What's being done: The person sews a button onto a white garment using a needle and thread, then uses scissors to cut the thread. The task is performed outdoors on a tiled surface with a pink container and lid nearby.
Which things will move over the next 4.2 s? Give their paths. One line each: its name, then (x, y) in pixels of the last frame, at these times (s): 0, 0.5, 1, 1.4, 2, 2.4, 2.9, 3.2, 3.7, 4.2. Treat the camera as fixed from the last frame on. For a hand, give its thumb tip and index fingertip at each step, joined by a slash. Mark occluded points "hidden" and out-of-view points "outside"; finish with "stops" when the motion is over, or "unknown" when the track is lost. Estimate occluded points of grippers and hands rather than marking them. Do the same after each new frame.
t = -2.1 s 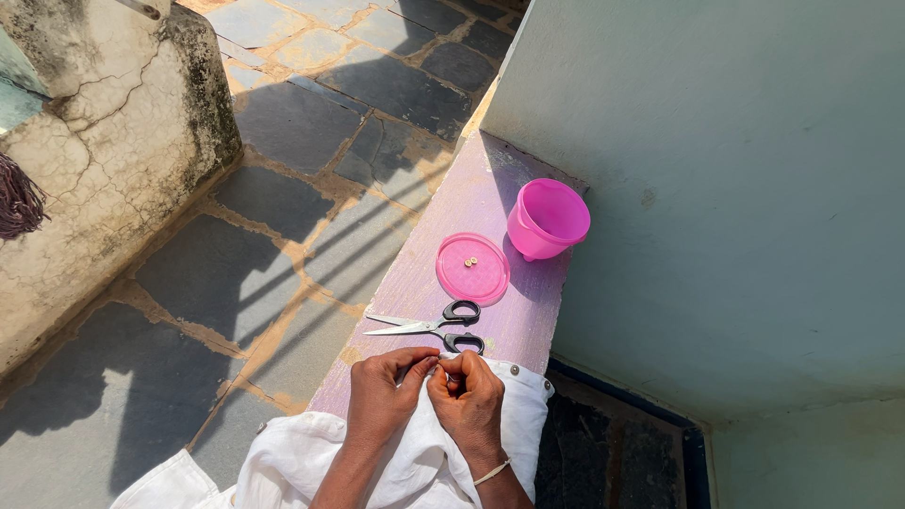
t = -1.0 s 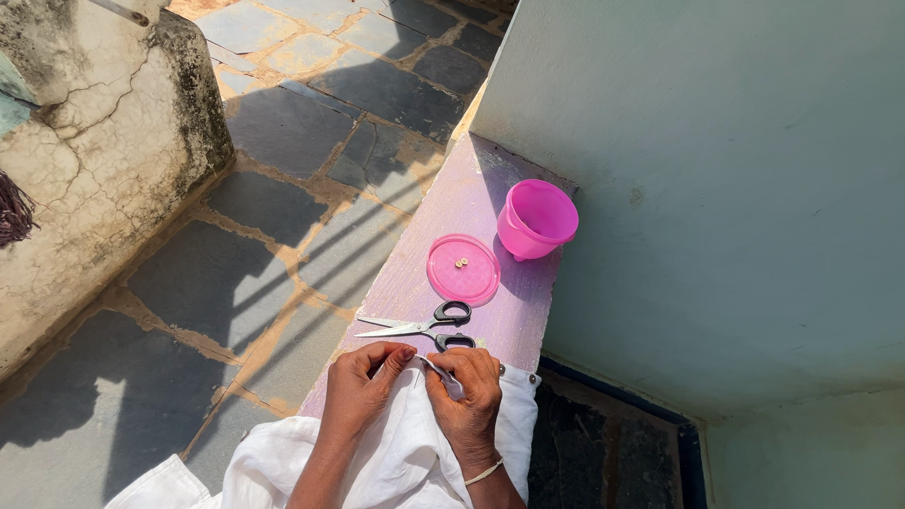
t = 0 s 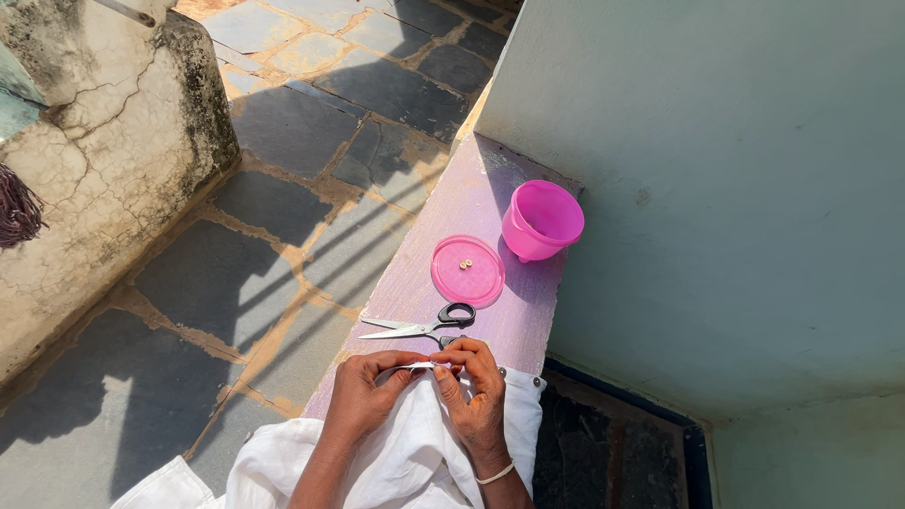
sewing needle with thread: hidden (436, 367) (436, 364) (435, 361) (445, 358) (435, 361) (436, 362) (438, 362) (455, 355) (462, 356)
right hand: (436, 369)/(436, 361) (444, 368)/(443, 368) (432, 377)/(441, 368) (442, 367)/(436, 356) (453, 358)/(447, 353) (443, 363)/(435, 355) (445, 365)/(439, 359) (445, 362)/(441, 363) (467, 351)/(458, 352) (483, 345)/(477, 351)

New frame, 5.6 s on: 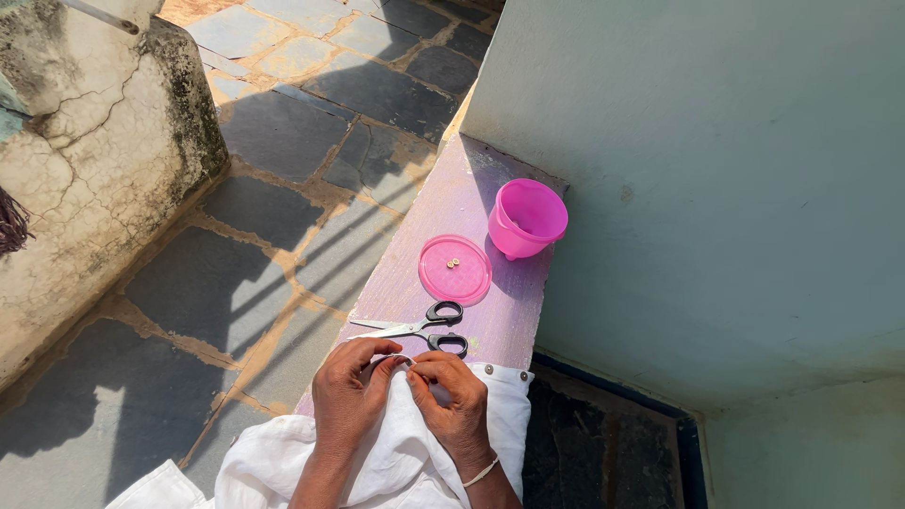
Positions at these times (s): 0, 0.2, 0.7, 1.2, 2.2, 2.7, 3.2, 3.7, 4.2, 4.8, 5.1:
sewing needle with thread: (407, 365) (415, 358) (401, 368) (399, 376) (438, 349) (438, 349) (432, 354) (436, 348) (439, 348) (463, 343) (459, 344)
left hand: (397, 357)/(396, 348) (389, 351)/(381, 376) (395, 358)/(401, 359) (391, 357)/(394, 355) (405, 371)/(401, 360) (412, 373)/(410, 359) (407, 371)/(409, 361) (409, 370)/(410, 366) (405, 371)/(406, 365) (416, 375)/(416, 369) (414, 371)/(416, 367)
right hand: (409, 376)/(414, 370) (412, 372)/(417, 361) (404, 383)/(409, 375) (401, 396)/(404, 388) (450, 350)/(440, 348) (451, 351)/(443, 350) (444, 356)/(434, 357) (448, 351)/(437, 353) (451, 350)/(439, 354) (474, 344)/(465, 345) (468, 343)/(463, 347)

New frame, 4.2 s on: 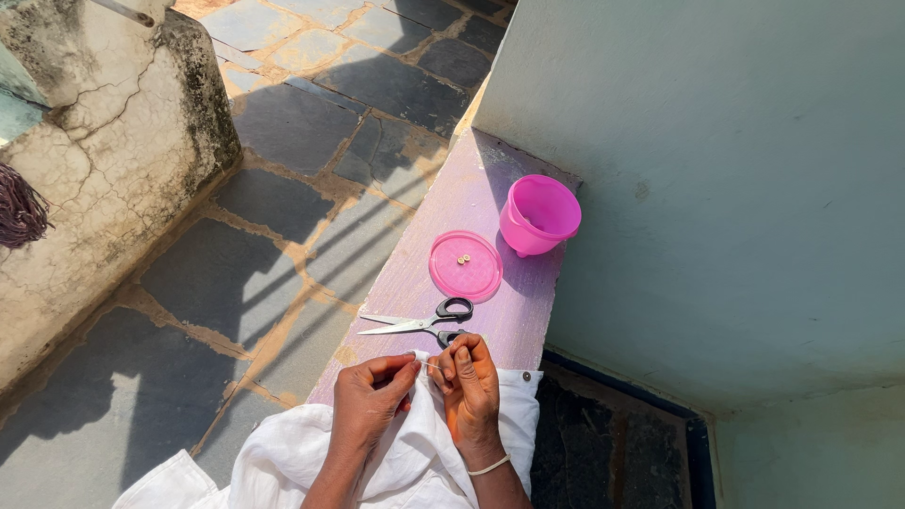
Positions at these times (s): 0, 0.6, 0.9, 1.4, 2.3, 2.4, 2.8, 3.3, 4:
sewing needle with thread: (451, 346) (475, 342) (471, 343) (440, 341) (429, 366) stops
right hand: (463, 349)/(451, 352) (486, 343)/(478, 344) (481, 342)/(475, 346) (448, 349)/(445, 337) (434, 373)/(435, 361) stops

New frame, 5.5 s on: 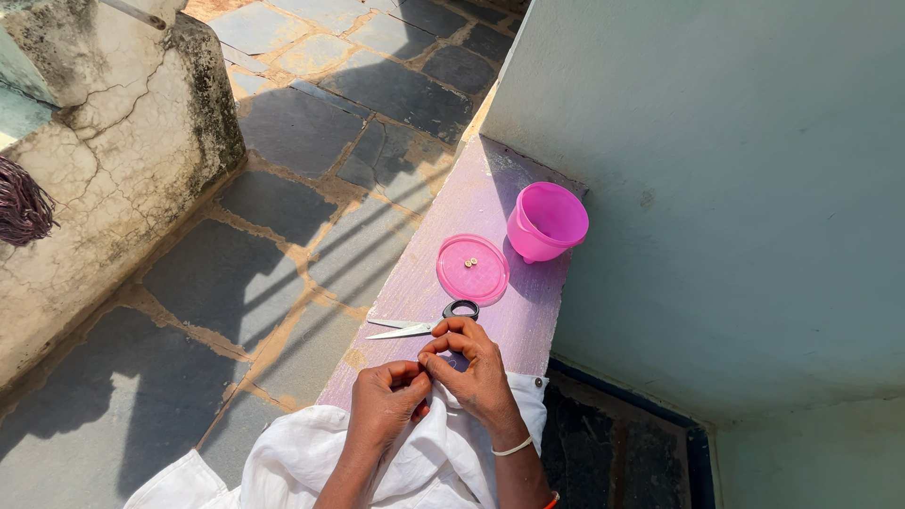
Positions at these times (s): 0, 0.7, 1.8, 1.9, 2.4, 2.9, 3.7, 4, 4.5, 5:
sewing needle with thread: (421, 359) (437, 332) (446, 350) (452, 350) (448, 351) (440, 356) stops
right hand: (422, 361)/(424, 354) (448, 330)/(442, 330) (456, 354)/(452, 345) (460, 353)/(458, 343) (454, 357)/(454, 345) (452, 359)/(446, 353) stops

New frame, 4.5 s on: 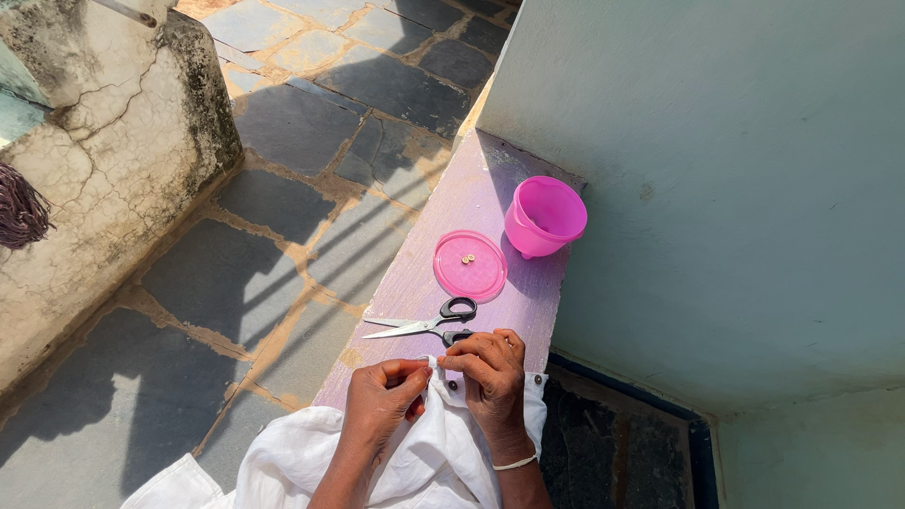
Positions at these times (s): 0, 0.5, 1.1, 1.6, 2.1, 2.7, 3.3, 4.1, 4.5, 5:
sewing needle with thread: (436, 362) (435, 363) (437, 363) (440, 358) (431, 359) (436, 352) (468, 332) (433, 362) stops
right hand: (453, 356)/(443, 364) (451, 358)/(443, 361) (443, 361)/(447, 360) (445, 362)/(450, 351) (441, 367)/(438, 353) (440, 353)/(439, 348) (481, 335)/(473, 332) (438, 374)/(438, 361) (438, 376)/(444, 372) (440, 376)/(447, 371)

